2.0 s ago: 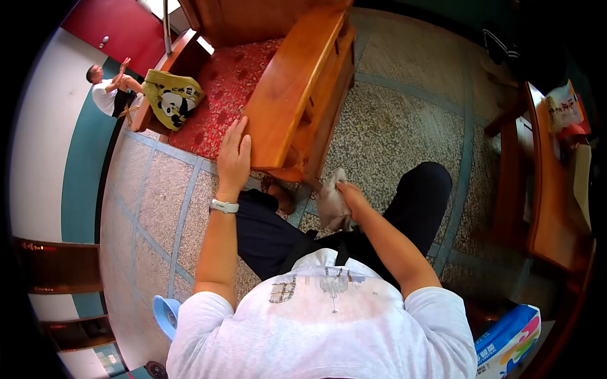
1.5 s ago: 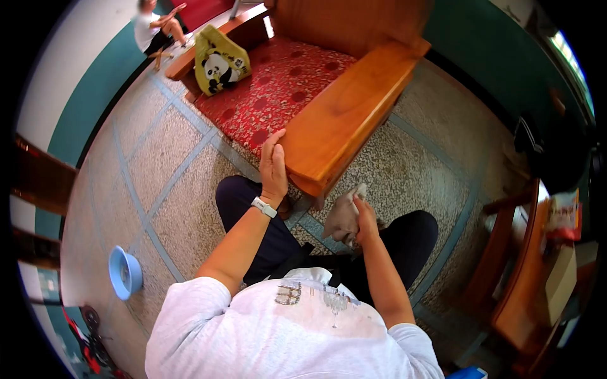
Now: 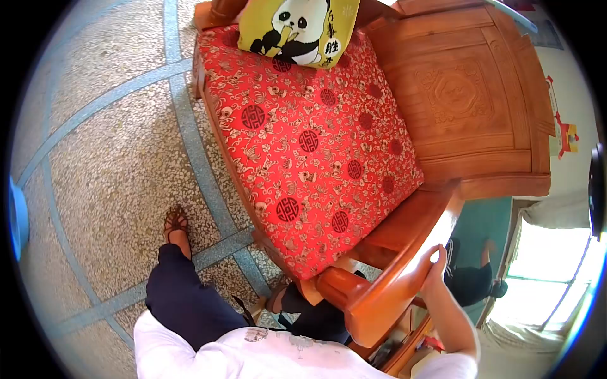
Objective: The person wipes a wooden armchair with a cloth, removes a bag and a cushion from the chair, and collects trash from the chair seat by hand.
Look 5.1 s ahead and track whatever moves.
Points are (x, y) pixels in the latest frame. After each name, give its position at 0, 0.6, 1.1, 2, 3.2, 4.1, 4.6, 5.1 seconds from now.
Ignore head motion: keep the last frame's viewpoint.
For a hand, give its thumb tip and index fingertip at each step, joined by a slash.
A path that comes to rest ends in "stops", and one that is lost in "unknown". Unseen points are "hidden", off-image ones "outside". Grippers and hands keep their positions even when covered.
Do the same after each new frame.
grey-white cleaning cloth: hidden hidden hidden hidden (225, 258) (201, 89) (229, 180) (256, 245)
left hand: (182, 209)/(179, 207) (181, 222)/(178, 221) (162, 222)/(160, 223) (143, 207)/(156, 200) (228, 235)/(239, 247) (209, 98)/(208, 95) (239, 179)/(238, 176) (256, 222)/(260, 226)
right hand: (443, 244)/(420, 253) (445, 244)/(420, 248) (452, 246)/(428, 244) (420, 290)/(409, 293) (368, 328)/(385, 319) (368, 292)/(367, 282) stops

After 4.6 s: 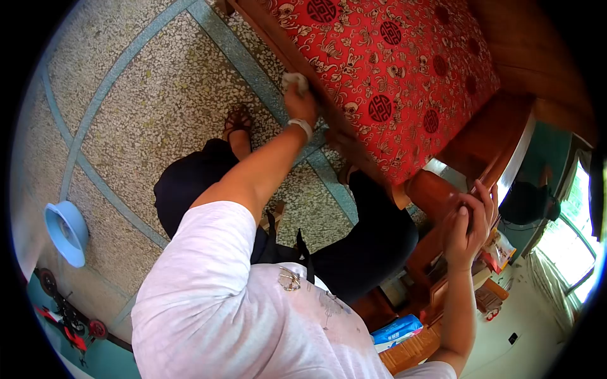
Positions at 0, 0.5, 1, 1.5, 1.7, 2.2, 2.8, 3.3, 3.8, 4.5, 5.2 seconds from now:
grey-white cleaning cloth: (295, 83) (335, 148) (253, 37) (261, 35) (266, 34) (351, 160) (286, 41) (335, 130) (309, 145) (354, 168) (303, 128)
left hand: (306, 81)/(304, 78) (333, 124)/(336, 127) (239, 31)/(247, 30) outside (274, 34)/(261, 31) (363, 163)/(351, 148) (271, 30)/(275, 30) (356, 144)/(341, 126) (307, 138)/(310, 135) (353, 155)/(362, 148) (302, 99)/(313, 108)
right hand: (466, 210)/(463, 198) (465, 210)/(462, 199) (465, 209)/(462, 199) (464, 208)/(461, 198) (465, 208)/(462, 198) (465, 210)/(461, 198) (464, 209)/(461, 197) (464, 209)/(462, 196) (465, 209)/(462, 196) (466, 209)/(464, 198) (469, 217)/(472, 211)

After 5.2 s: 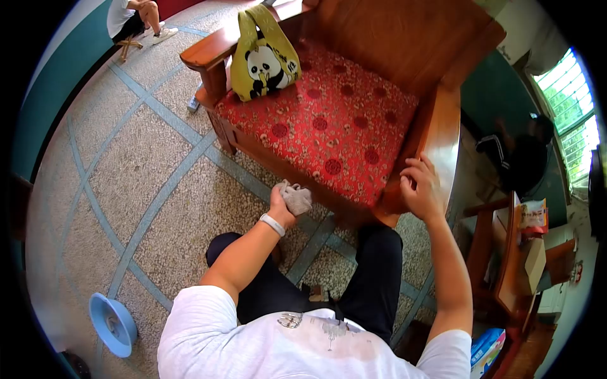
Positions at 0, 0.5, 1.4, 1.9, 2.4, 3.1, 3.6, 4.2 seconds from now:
grey-white cleaning cloth: (296, 198) (295, 184) (298, 188) (312, 174) (372, 215) (436, 154) (447, 105) (451, 130)
left hand: (288, 182)/(296, 184) (281, 169)/(294, 168) (286, 172)/(301, 174) (323, 190)/(321, 176) (336, 214)/(339, 199) (307, 187)/(307, 186) (305, 193)/(308, 194) (308, 196)/(313, 195)
right hand: (406, 179)/(406, 175) (405, 178)/(407, 172) (405, 177)/(409, 169) (348, 217)/(362, 193) (391, 226)/(389, 204) (435, 159)/(446, 149) (444, 104)/(455, 105) (443, 132)/(456, 135)

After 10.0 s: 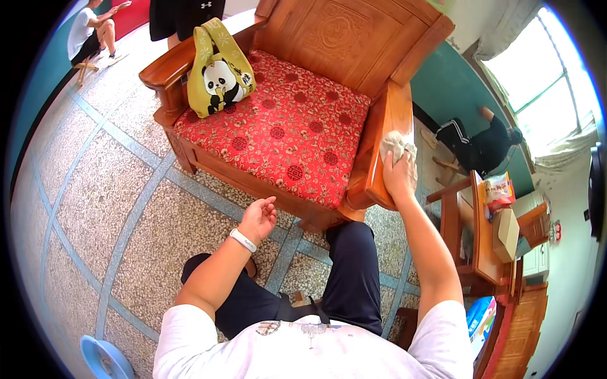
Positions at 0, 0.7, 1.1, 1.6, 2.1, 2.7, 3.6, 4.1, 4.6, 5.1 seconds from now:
grey-white cleaning cloth: (397, 148) (385, 161) (386, 145) (388, 114) (387, 125) (378, 153) (401, 96) (404, 132) (397, 171) (390, 141)
left hand: (267, 201)/(272, 198) (274, 203)/(280, 201) (276, 205)/(280, 203) (279, 208)/(282, 207) (278, 209)/(282, 207) (275, 204)/(279, 202) (279, 211)/(285, 211) (281, 210)/(287, 209) (278, 204)/(282, 203) (278, 206)/(282, 205)
right hand: (389, 153)/(403, 154) (378, 177)/(397, 164) (381, 153)/(394, 148) (383, 115)/(397, 115) (382, 131)/(395, 126) (376, 165)/(387, 153) (407, 96)/(411, 108) (404, 136)/(412, 137) (394, 182)/(406, 175) (379, 144)/(397, 143)

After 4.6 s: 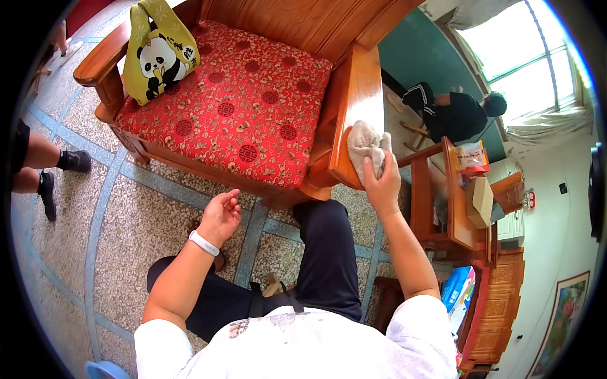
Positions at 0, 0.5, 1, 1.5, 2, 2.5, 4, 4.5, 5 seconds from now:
grey-white cleaning cloth: (367, 147) (357, 110) (359, 86) (356, 96) (355, 102) (354, 103) (369, 156) (363, 165) (357, 126)
left hand: (232, 193)/(237, 191) (233, 194)/(237, 192) (235, 195)/(240, 194) (253, 201)/(258, 203) (261, 205)/(262, 204) (260, 203)/(261, 204) (377, 195)/(388, 173) (354, 194)/(356, 159) (307, 225)/(315, 205)
right hand: (364, 160)/(377, 151) (345, 116)/(365, 113) (350, 82)/(372, 85) (347, 99)/(366, 102) (346, 107)/(365, 108) (347, 107)/(366, 106) (360, 182)/(370, 165) (361, 180)/(376, 164) (356, 126)/(365, 123)

